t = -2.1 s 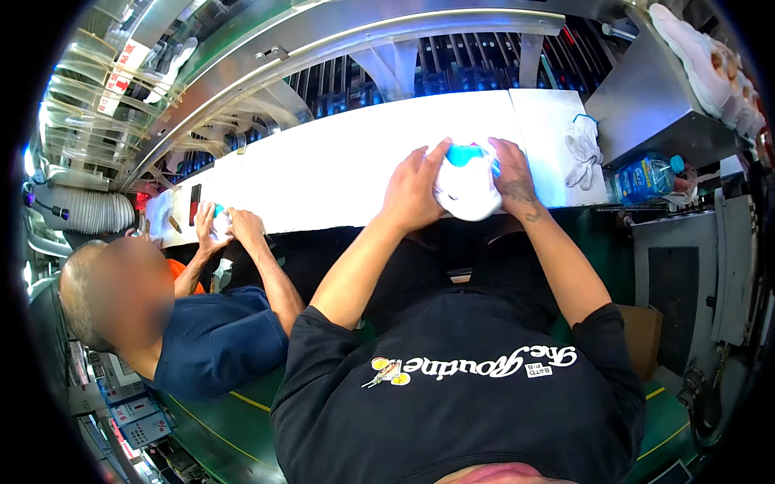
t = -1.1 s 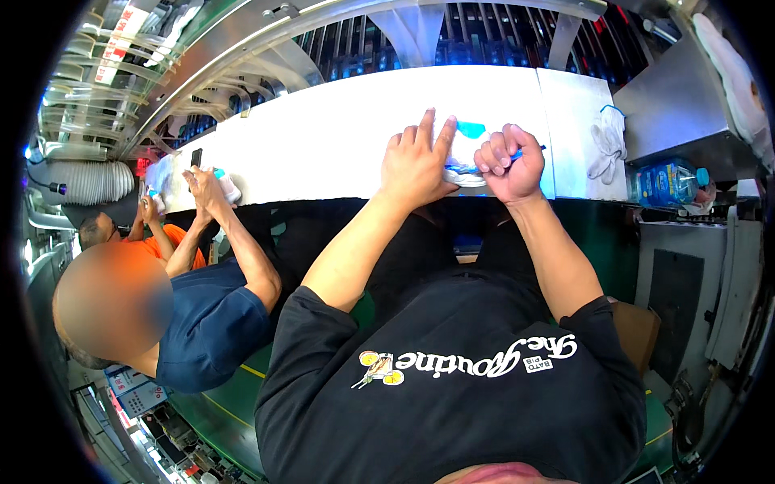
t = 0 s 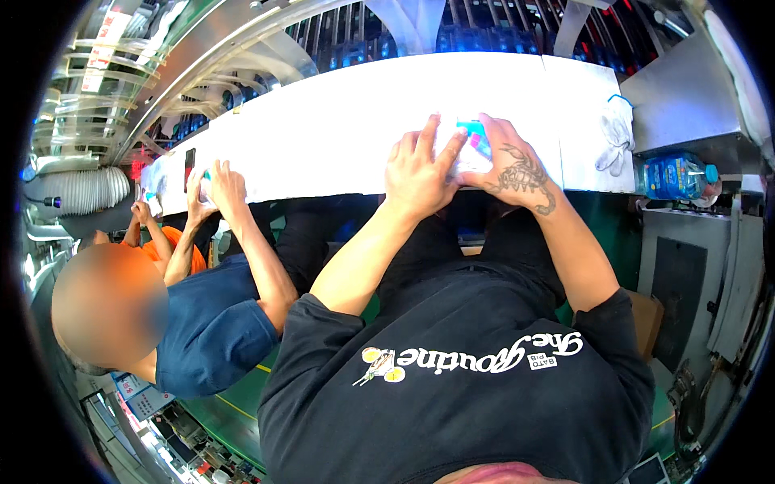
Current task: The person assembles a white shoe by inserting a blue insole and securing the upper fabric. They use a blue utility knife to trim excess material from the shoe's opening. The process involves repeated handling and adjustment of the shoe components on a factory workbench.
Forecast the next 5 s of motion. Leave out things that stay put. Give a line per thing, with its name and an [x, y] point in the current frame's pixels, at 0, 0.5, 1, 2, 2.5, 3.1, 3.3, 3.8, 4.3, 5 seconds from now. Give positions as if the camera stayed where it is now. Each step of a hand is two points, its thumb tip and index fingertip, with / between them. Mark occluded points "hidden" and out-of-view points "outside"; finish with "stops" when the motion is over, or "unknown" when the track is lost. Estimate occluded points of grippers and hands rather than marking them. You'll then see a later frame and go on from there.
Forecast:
white sneaker on a blue last: [467, 151] [474, 160] [476, 164] [478, 164] [471, 172] [454, 171] [453, 174] [450, 183] [457, 186] [497, 165]
blue utility knife: [480, 145] [544, 137] [545, 146] [532, 167] [537, 164] [539, 132] [526, 134] [547, 160] stops
left hand: [451, 177]/[465, 132] [457, 190]/[470, 142] [473, 190]/[469, 146] [483, 189]/[470, 140] [478, 194]/[464, 155] [465, 199]/[446, 153] [468, 217]/[433, 143] [457, 234]/[442, 150] [460, 234]/[446, 155] [475, 188]/[487, 134]
right hand: [464, 162]/[483, 115] [563, 92]/[532, 103] [566, 103]/[549, 133] [542, 129]/[536, 153] [557, 123]/[557, 148] [506, 135]/[521, 131] [508, 138]/[521, 111] [448, 224]/[430, 140] [459, 198]/[439, 140] [494, 207]/[513, 133]

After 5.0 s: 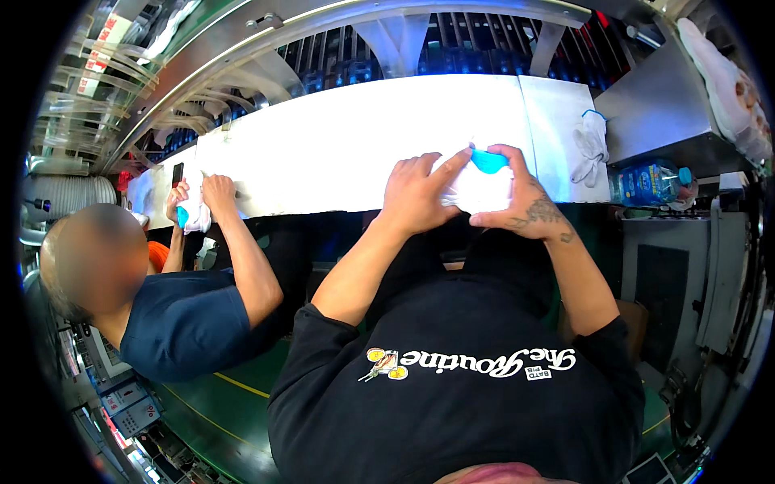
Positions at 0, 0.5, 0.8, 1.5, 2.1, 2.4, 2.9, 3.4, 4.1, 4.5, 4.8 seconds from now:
white sneaker on a blue last: [477, 181] [466, 182] [453, 177] [459, 171] [452, 203] [435, 200] [383, 190] [379, 200] [399, 182] [376, 170] [377, 170]
left hand: [457, 203]/[468, 152] [446, 199]/[462, 152] [435, 201]/[418, 155] [446, 197]/[434, 142] [439, 228]/[441, 149] [419, 218]/[431, 143] [394, 224]/[355, 167] [376, 214]/[356, 184] [389, 201]/[356, 182] [365, 190]/[331, 178] [367, 195]/[333, 181]
right hand: [475, 221]/[493, 151] [460, 200]/[481, 152] [463, 194]/[481, 146] [465, 177]/[483, 142] [464, 220]/[455, 145] [434, 230]/[440, 141] [399, 221]/[415, 143] [409, 205]/[409, 167] [593, 480]/[631, 389] [573, 467]/[627, 400] [580, 459]/[638, 392]

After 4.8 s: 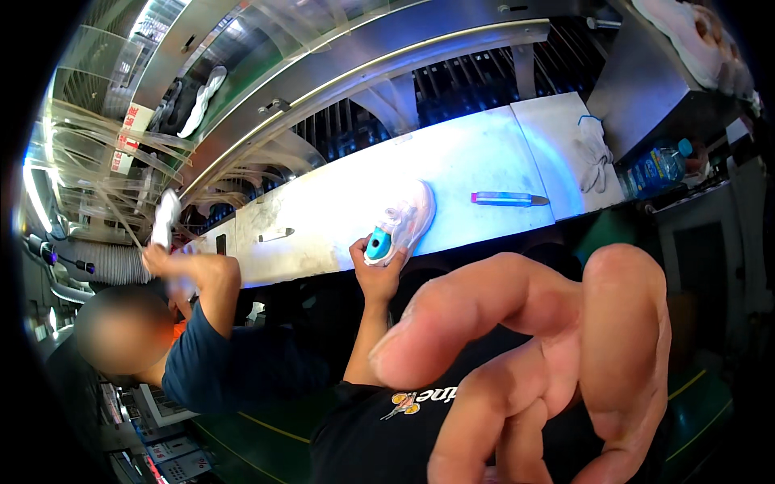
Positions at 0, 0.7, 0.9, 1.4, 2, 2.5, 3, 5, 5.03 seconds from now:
white sneaker on a blue last: [402, 223] [404, 230] [417, 227] [529, 144] hidden outside hidden hidden hidden
left hand: [397, 247]/[365, 238] [410, 255]/[377, 232] [430, 252]/[391, 220] [396, 218]/[373, 206] [404, 216]/[385, 208] [403, 218]/[384, 210] [403, 220]/[384, 212] [303, 143]/[300, 140] [299, 145]/[297, 143]
right hand: [570, 452]/[595, 374] [467, 343]/[458, 267] [436, 276]/[427, 221] [570, 158]/[562, 137] outside outside unknown

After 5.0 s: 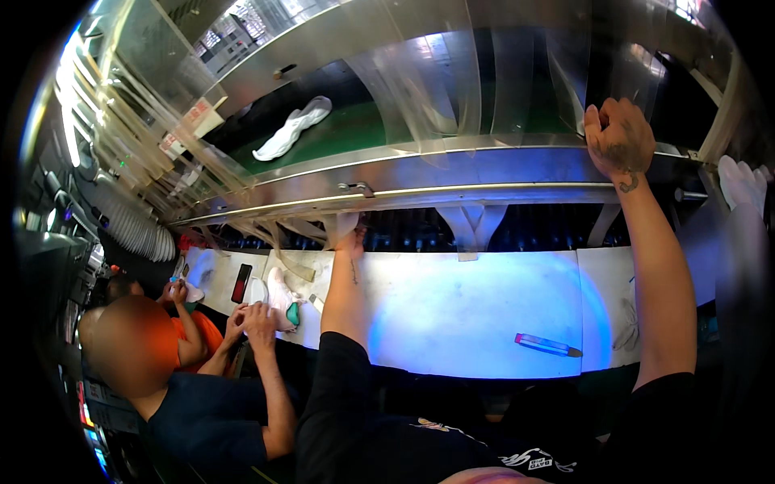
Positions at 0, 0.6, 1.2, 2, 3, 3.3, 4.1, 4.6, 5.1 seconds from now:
blue utility knife: [547, 345] [547, 345] [574, 322] [585, 326] stops
white shoe upper on a blue last: hidden [432, 309] [436, 327] [436, 327] [451, 359] stops
white shoe sole: [293, 128] [293, 128] [297, 130] [512, 343] [514, 347] [507, 355] [491, 364] stops
left hand: [353, 214]/[351, 211] [433, 348]/[417, 342] [293, 156]/[273, 145] [498, 400]/[495, 390] [477, 342]/[480, 334] [478, 345]/[480, 339] stops
right hand: [588, 109]/[601, 124] [588, 128]/[600, 117] [576, 327]/[584, 318] [514, 358]/[528, 335] [523, 341]/[522, 333] [508, 349]/[511, 341] [492, 350]/[494, 344] stops

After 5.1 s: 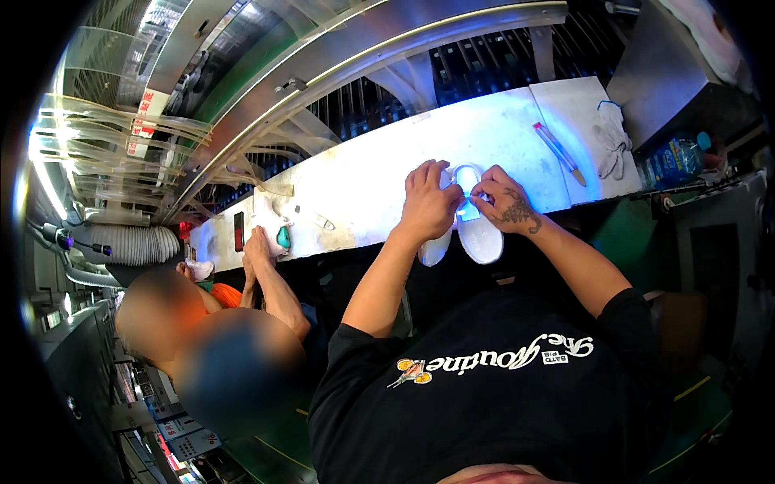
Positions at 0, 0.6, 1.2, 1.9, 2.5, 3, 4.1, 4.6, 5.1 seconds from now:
left hand: [457, 202]/[458, 196] [461, 201]/[460, 198] [462, 204]/[461, 197] [460, 192]/[458, 178] [458, 196]/[459, 188] [458, 196]/[460, 191] stops

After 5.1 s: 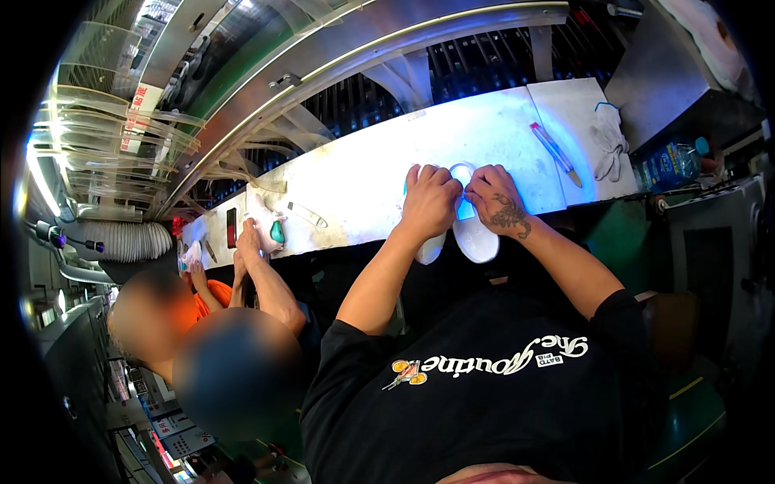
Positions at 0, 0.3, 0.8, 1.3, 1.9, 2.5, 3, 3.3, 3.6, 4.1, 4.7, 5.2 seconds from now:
white shoe upper on a blue last: [430, 227] [431, 229] [427, 212] [472, 209] [505, 216] [503, 224] [502, 227] [500, 225] [495, 228] [490, 227] [490, 225] [495, 220]
white shoe sole: [473, 213] [474, 215] [468, 212] [463, 253] [510, 256] [506, 264] [505, 265] [496, 258] [499, 256] [497, 254] [497, 253] [507, 244]
left hand: [455, 197]/[456, 194] [456, 198]/[457, 196] [434, 234]/[412, 218] [442, 241]/[443, 217] [508, 260]/[496, 250] [506, 261]/[494, 256] [502, 258]/[489, 254] [496, 258]/[485, 244] [503, 269]/[496, 231] [494, 262]/[474, 247] [503, 272]/[472, 251] [506, 258]/[481, 235]
right hand: [469, 196]/[471, 191] [471, 197]/[471, 194] [484, 242]/[487, 217] [469, 246]/[463, 232] [525, 249]/[528, 241] [516, 254]/[528, 250] [509, 258]/[526, 247] [512, 249]/[526, 233] [503, 257]/[503, 220] [496, 259]/[497, 222] [507, 256]/[506, 226] [505, 252]/[506, 222]

